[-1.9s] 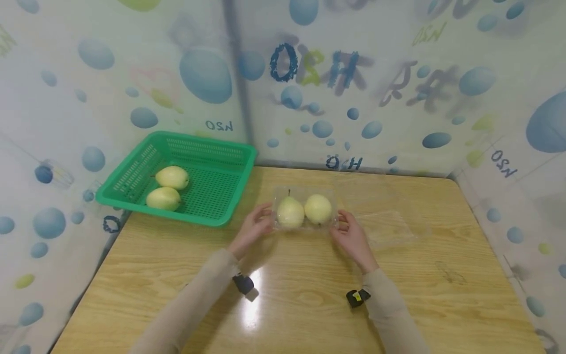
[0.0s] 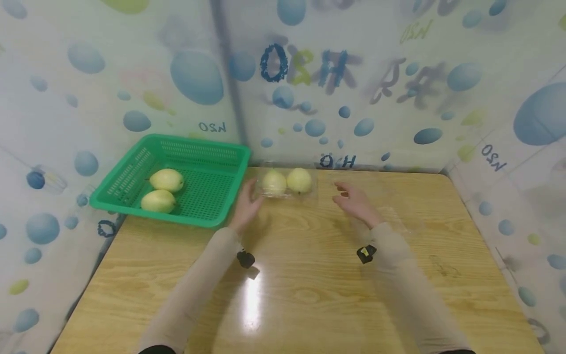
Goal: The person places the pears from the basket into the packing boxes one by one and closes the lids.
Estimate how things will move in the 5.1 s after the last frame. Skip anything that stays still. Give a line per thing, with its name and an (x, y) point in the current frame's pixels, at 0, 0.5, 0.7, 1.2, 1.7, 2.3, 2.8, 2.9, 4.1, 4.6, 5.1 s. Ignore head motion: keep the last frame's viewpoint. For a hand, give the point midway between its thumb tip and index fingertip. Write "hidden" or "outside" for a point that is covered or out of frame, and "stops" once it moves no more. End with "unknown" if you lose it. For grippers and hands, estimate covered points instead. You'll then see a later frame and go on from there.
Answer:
clear plastic clamshell box: (371, 209) (371, 209) (371, 209) (371, 210) (368, 213) (355, 221) (348, 225) stops
left hand: (254, 186) (262, 197) (261, 202) (260, 209) (257, 207) (254, 205) (250, 206) (249, 206) (209, 161) (198, 148) (195, 159)
right hand: (330, 190) (375, 200) (388, 199) (401, 208) (400, 220) (387, 229) (379, 234) stops

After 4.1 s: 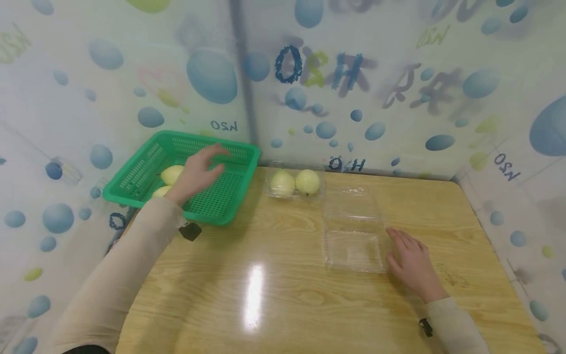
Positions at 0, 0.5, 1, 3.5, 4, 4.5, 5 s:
yellow-green pear: (162, 194) (162, 194) (162, 194) hidden hidden (189, 180) (203, 177)
left hand: (221, 160) (210, 146) (207, 157) unknown

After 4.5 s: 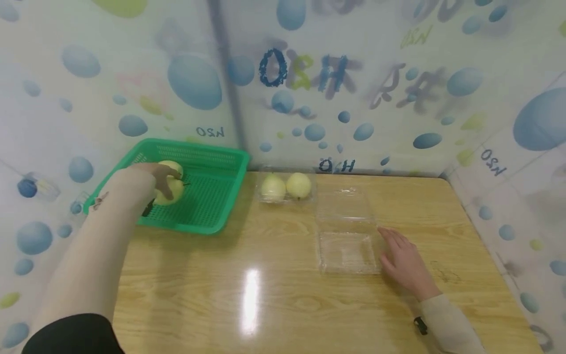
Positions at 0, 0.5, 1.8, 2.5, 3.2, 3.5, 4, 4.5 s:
yellow-green pear: (170, 192) (186, 187) (223, 205) (267, 234) (296, 252) (304, 252) (321, 244) (334, 244)
left hand: (172, 184) (188, 188) (219, 205) (262, 234) (291, 254) (299, 253) (315, 245) (329, 248)

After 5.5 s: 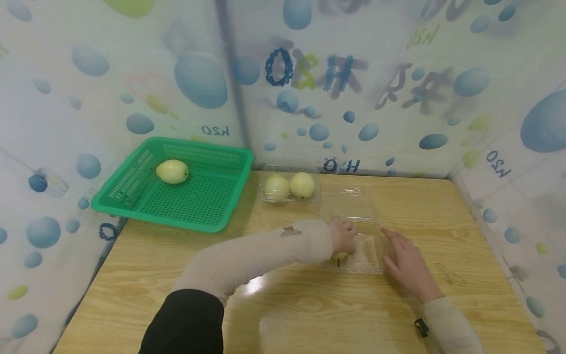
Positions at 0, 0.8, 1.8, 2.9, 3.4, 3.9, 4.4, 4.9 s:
left hand: (333, 255) (340, 258) (329, 238) (278, 181) (257, 171) (243, 168) (229, 160) (217, 159)

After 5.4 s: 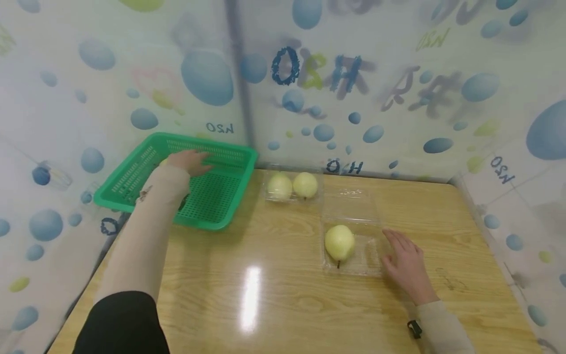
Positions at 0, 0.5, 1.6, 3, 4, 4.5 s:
yellow-green pear: (180, 168) (183, 169) (181, 174) (174, 175) (194, 171) (208, 168)
left hand: (206, 162) (185, 167) (178, 173) (172, 171) (195, 171) (206, 168)

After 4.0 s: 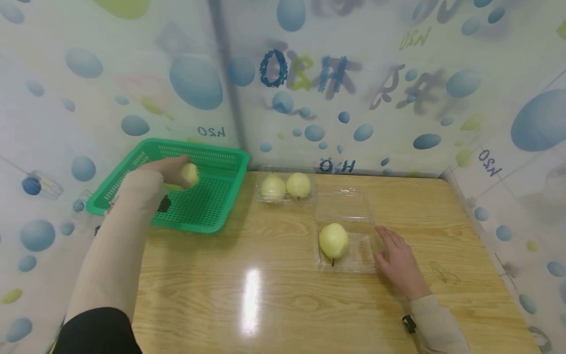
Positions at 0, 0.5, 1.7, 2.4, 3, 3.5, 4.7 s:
yellow-green pear: (186, 175) (199, 171) (224, 173) (256, 187) (282, 203) (311, 216) (367, 244)
left hand: (187, 175) (199, 172) (223, 172) (253, 185) (278, 203) (307, 218) (365, 243)

